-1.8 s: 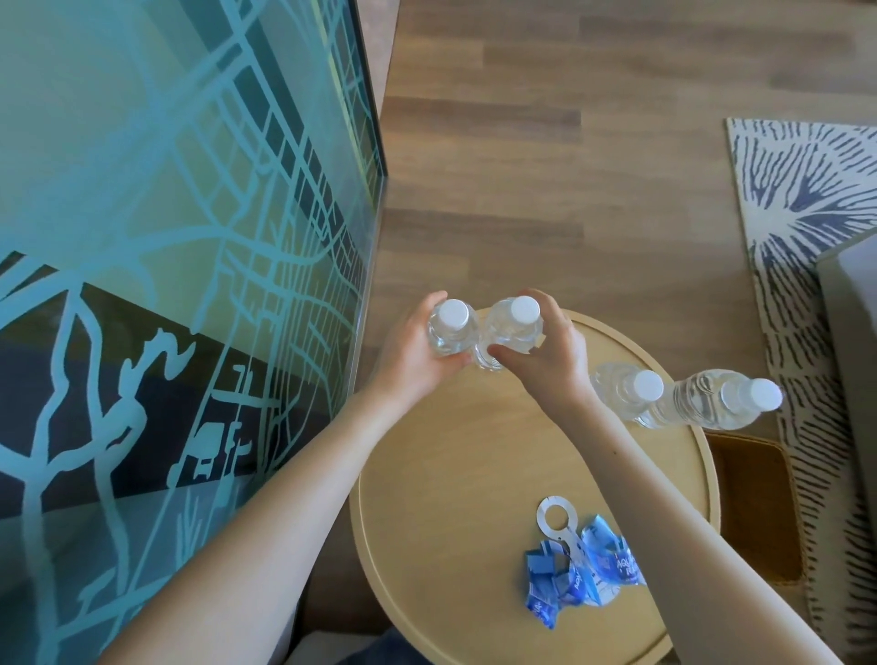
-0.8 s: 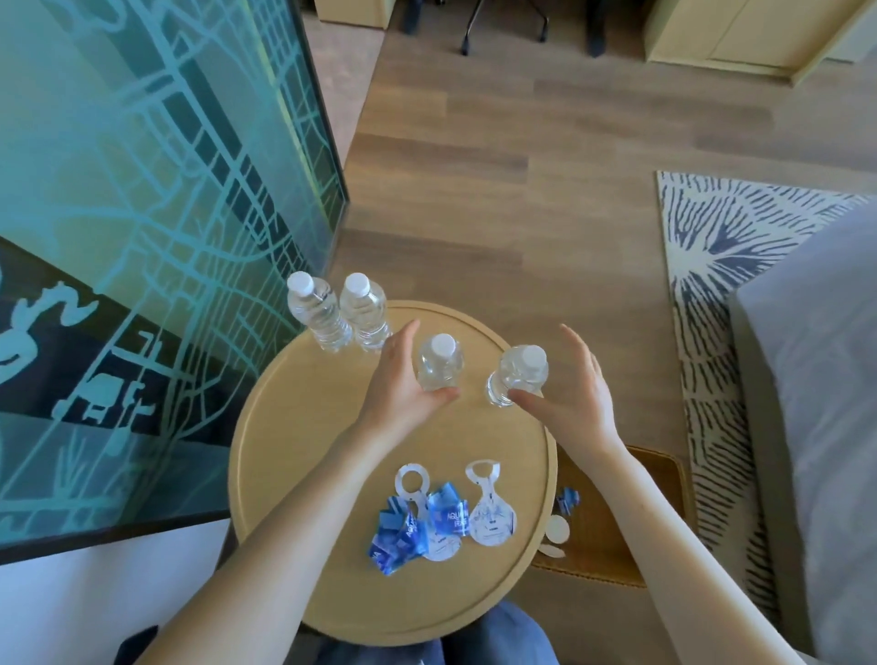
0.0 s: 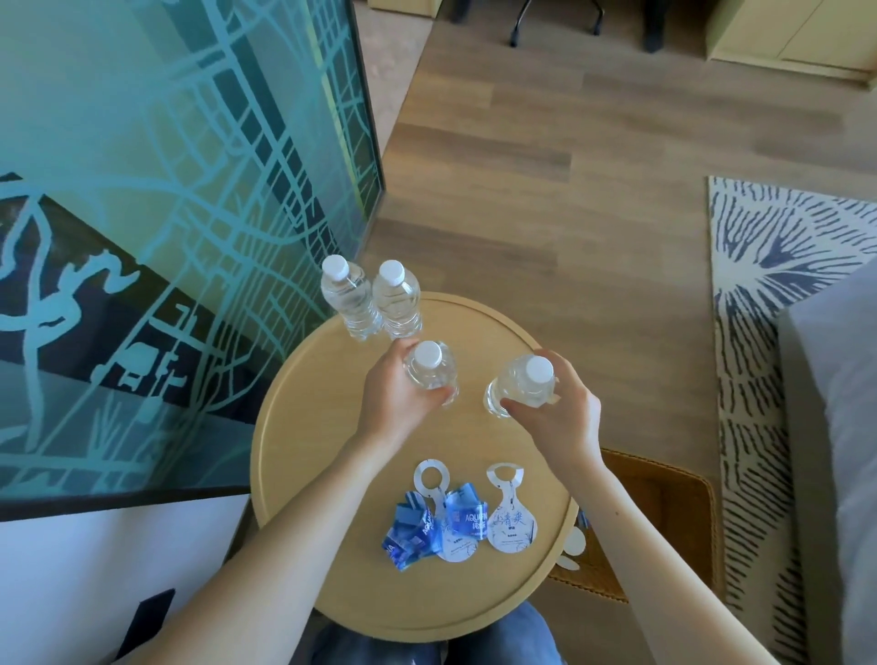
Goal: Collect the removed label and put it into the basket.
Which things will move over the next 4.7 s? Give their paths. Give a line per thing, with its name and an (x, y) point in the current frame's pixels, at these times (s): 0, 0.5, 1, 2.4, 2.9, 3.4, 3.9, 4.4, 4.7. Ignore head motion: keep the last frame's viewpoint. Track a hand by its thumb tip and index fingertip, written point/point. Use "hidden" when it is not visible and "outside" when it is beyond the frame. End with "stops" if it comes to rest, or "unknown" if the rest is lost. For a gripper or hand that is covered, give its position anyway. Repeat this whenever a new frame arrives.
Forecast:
clear water bottle with white cap: (430, 369) (332, 356) (337, 345) (345, 353) stops
clear water bottle with white cap: (522, 384) (412, 365) (393, 354) stops
left hand: (451, 390)/(424, 346) (349, 378)/(326, 337) (347, 365)/(329, 322) (315, 349)/(300, 309) (291, 480)/(300, 413) outside/(386, 567) outside/(322, 590) (207, 643)/(220, 539) (162, 663)/(173, 548)
right hand: (501, 402)/(533, 353) (397, 386)/(415, 337) (373, 375)/(395, 326) (372, 347)/(406, 305) (425, 442)/(438, 386) (503, 641)/(509, 521) (463, 625)/(476, 511) (347, 568)/(385, 469) (334, 562)/(371, 464)

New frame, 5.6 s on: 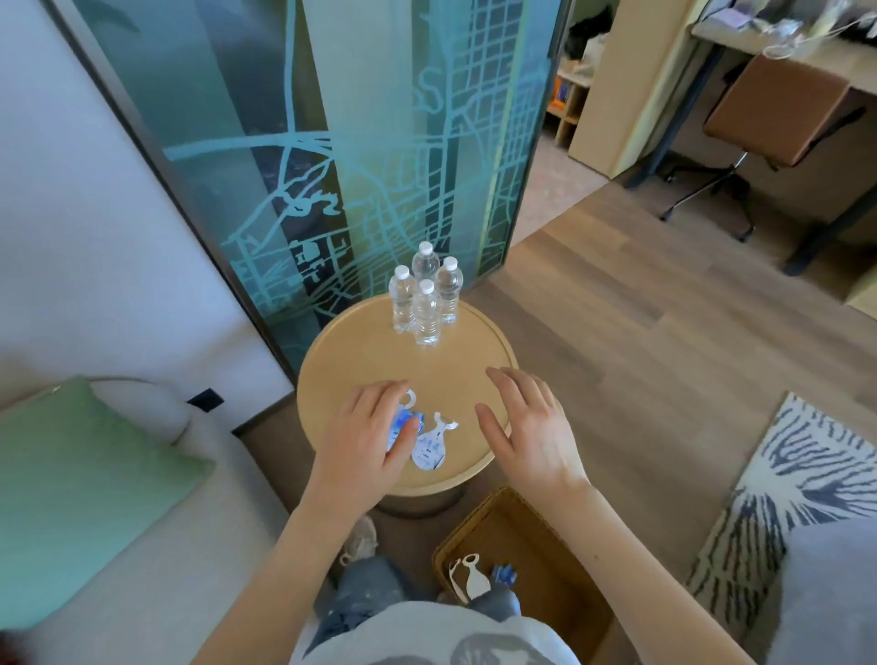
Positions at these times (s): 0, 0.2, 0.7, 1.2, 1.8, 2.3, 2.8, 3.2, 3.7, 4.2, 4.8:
bunch of blue labels and white tags: (418, 432) (418, 432) (418, 432) (418, 432) (418, 432) (406, 432) (402, 435) (402, 441) (410, 431) (460, 454) (556, 535)
left hand: (415, 419)/(405, 395) (421, 442)/(409, 415) (393, 444)/(380, 426) (390, 428)/(376, 397) (384, 415)/(363, 389) (395, 425)/(383, 401) (393, 427)/(390, 406) (391, 433)/(392, 407) (398, 424)/(389, 395) (454, 442)/(459, 413) (562, 525)/(570, 493)
right hand: (482, 403)/(491, 375) (481, 420)/(487, 390) (455, 424)/(460, 395) (453, 423)/(469, 396) (430, 438)/(449, 418) (408, 422)/(424, 404) (402, 430)/(413, 406) (400, 432)/(408, 411) (406, 422)/(414, 402) (462, 443)/(471, 427) (567, 527)/(582, 514)

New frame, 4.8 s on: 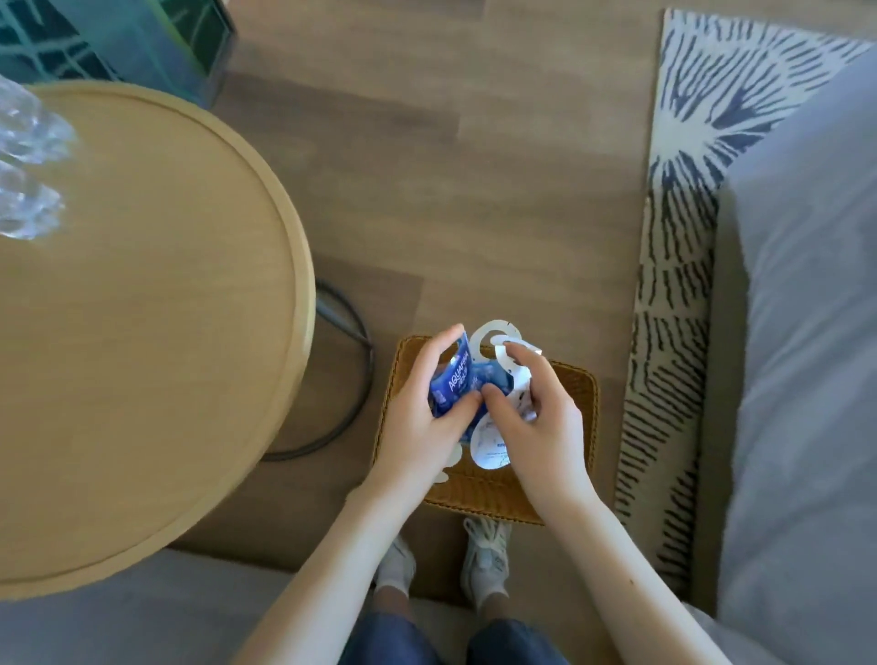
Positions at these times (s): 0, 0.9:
bunch of blue labels and white tags: (482, 391) (477, 433)
left hand: (478, 390)/(463, 327) (473, 434)/(468, 404)
right hand: (488, 387)/(501, 346) (479, 431)/(493, 415)

